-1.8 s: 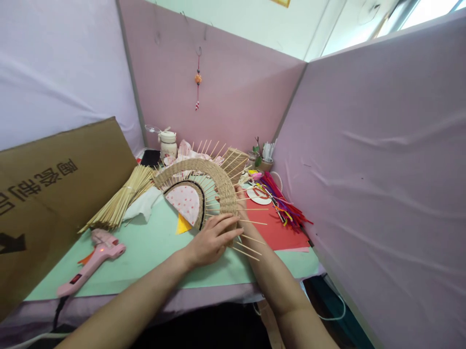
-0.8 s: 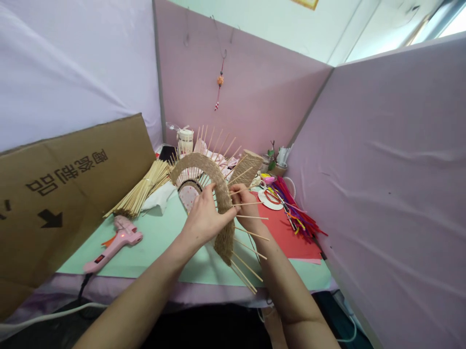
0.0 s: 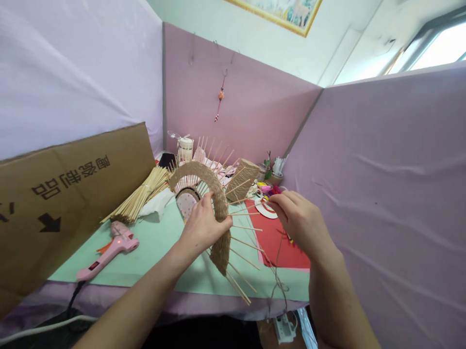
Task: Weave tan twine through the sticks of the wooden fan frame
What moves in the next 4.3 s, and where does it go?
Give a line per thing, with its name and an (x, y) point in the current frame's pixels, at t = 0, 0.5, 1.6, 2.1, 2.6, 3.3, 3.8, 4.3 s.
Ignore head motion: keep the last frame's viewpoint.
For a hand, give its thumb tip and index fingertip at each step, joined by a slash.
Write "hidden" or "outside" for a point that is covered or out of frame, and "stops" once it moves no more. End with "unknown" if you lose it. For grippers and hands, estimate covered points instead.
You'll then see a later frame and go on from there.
woven fan frame with wooden sticks: (207, 187) (209, 188) (210, 200) stops
tan twine strand: (266, 202) (237, 190) (225, 193) (237, 191) (247, 191) (225, 188) (222, 189) (239, 179)
left hand: (227, 215)/(214, 192) (229, 220)/(216, 197) (225, 219)/(217, 198) (224, 218)/(216, 199) (224, 218)/(218, 199) (226, 221)/(220, 201) (222, 207)/(213, 197) (223, 208)/(214, 198)
right hand: (268, 204)/(267, 206) (237, 184)/(238, 190) (223, 193)/(224, 197) (236, 191)/(237, 194) (258, 196)/(251, 197) (222, 187)/(224, 190) (218, 190)/(221, 192) (239, 176)/(241, 181)

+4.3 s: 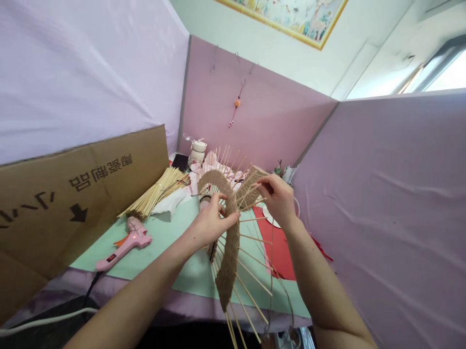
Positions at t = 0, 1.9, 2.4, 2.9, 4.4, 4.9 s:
woven fan frame with wooden sticks: (226, 201) (225, 211) stops
tan twine strand: (256, 185) (233, 186) (234, 186) (252, 167) (232, 180) (238, 172)
left hand: (238, 213)/(228, 202) (227, 197)/(221, 187) (229, 195)/(220, 179) (229, 196)/(229, 181) (230, 187)/(229, 182) (230, 189)/(229, 182)
right hand: (256, 183)/(257, 187) (227, 186)/(228, 189) (228, 184)/(231, 187) (253, 165)/(254, 159) (220, 181)/(222, 182) (232, 167)/(239, 176)

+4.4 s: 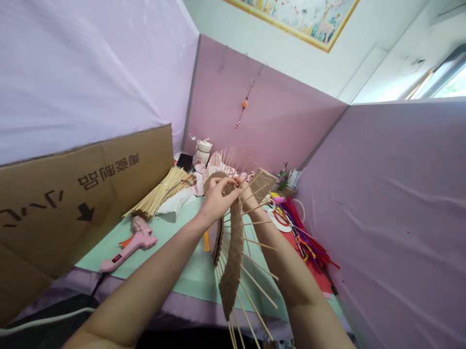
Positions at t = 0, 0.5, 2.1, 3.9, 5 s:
tan twine strand: (240, 182) (245, 174) hidden (233, 171) (229, 163)
left hand: (238, 189)/(237, 184) (238, 191)/(237, 184) (229, 187)/(227, 171) (232, 182)/(234, 174) (223, 175)/(224, 174)
right hand: (227, 182)/(228, 184) (239, 169)/(247, 178) unknown

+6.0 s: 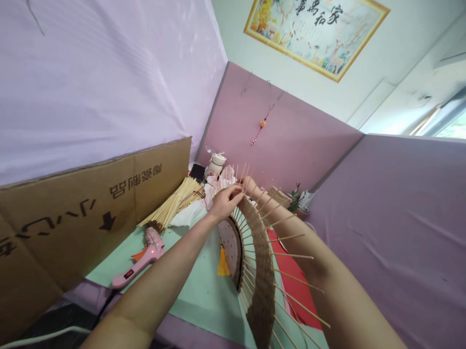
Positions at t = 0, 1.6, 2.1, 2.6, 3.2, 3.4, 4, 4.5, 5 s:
woven fan frame with wooden sticks: (246, 227) (247, 220) (227, 165) (230, 166) (272, 191) (271, 203) (252, 214) (264, 225) (265, 226)
tan twine strand: hidden hidden (240, 213) (320, 224) (335, 266) (341, 296) (292, 287) (291, 290) (293, 292)
left hand: (242, 193)/(243, 191) (229, 255)/(233, 232) (228, 205)/(222, 192) (222, 214)/(216, 201) (232, 220)/(235, 216) (227, 217)/(233, 217) (222, 225)/(219, 222) (267, 213)/(276, 204) (284, 209)/(291, 188)

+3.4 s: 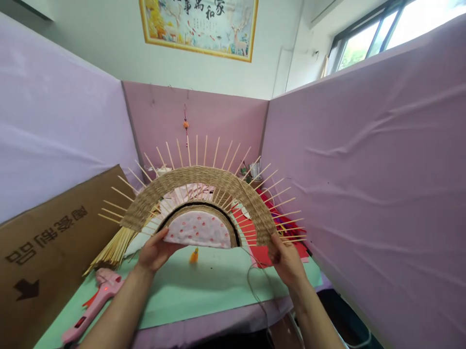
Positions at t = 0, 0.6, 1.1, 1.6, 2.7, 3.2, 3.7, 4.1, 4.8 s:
woven fan frame with wooden sticks: (199, 194) (200, 210) (204, 214) (207, 214) (210, 215) (210, 214) (207, 216) (203, 219) (202, 220)
tan twine strand: (269, 236) (244, 250) (246, 252) (248, 252) (247, 251) (251, 251) (301, 233) (287, 188) (272, 208)
left hand: (169, 224)/(178, 221) (180, 232)/(177, 231) (196, 204)/(201, 193) (212, 193)/(213, 174) (213, 197)/(215, 197) (216, 196)/(216, 200) (217, 198)/(219, 202) (214, 203)/(216, 207) (211, 203)/(212, 208)
right hand: (273, 233)/(280, 247) (249, 245)/(252, 258) (249, 246)/(253, 260) (250, 248)/(252, 259) (249, 248)/(252, 259) (249, 249)/(253, 246) (315, 245)/(320, 246) (296, 185)/(297, 188) (274, 207)/(279, 212)

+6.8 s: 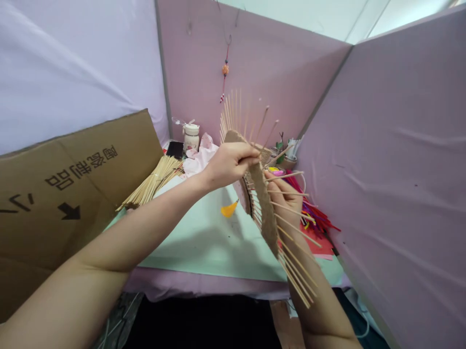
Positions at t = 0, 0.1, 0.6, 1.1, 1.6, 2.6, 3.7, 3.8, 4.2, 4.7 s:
woven fan frame with wooden sticks: (250, 182) (245, 188) (228, 196) (228, 199) (229, 201) (230, 200) (230, 185) stops
tan twine strand: (265, 174) (256, 181) (239, 194) (237, 192) (239, 194) (275, 223) (287, 267) stops
left hand: (256, 156)/(260, 162) (248, 165)/(250, 170) (230, 180)/(235, 173) (234, 187)/(237, 175) (236, 195)/(236, 194) (242, 190)/(240, 190) (238, 179)/(237, 171) (236, 183)/(238, 175) (233, 189)/(245, 184) (237, 195)/(238, 194)
right hand: (267, 182)/(260, 172) (257, 188)/(252, 178) (239, 199)/(235, 190) (237, 200)/(233, 192) (237, 201)/(232, 195) (279, 225)/(276, 229) (235, 201)/(234, 200) (235, 201)/(233, 199) (235, 202)/(234, 201) (241, 199)/(239, 202)

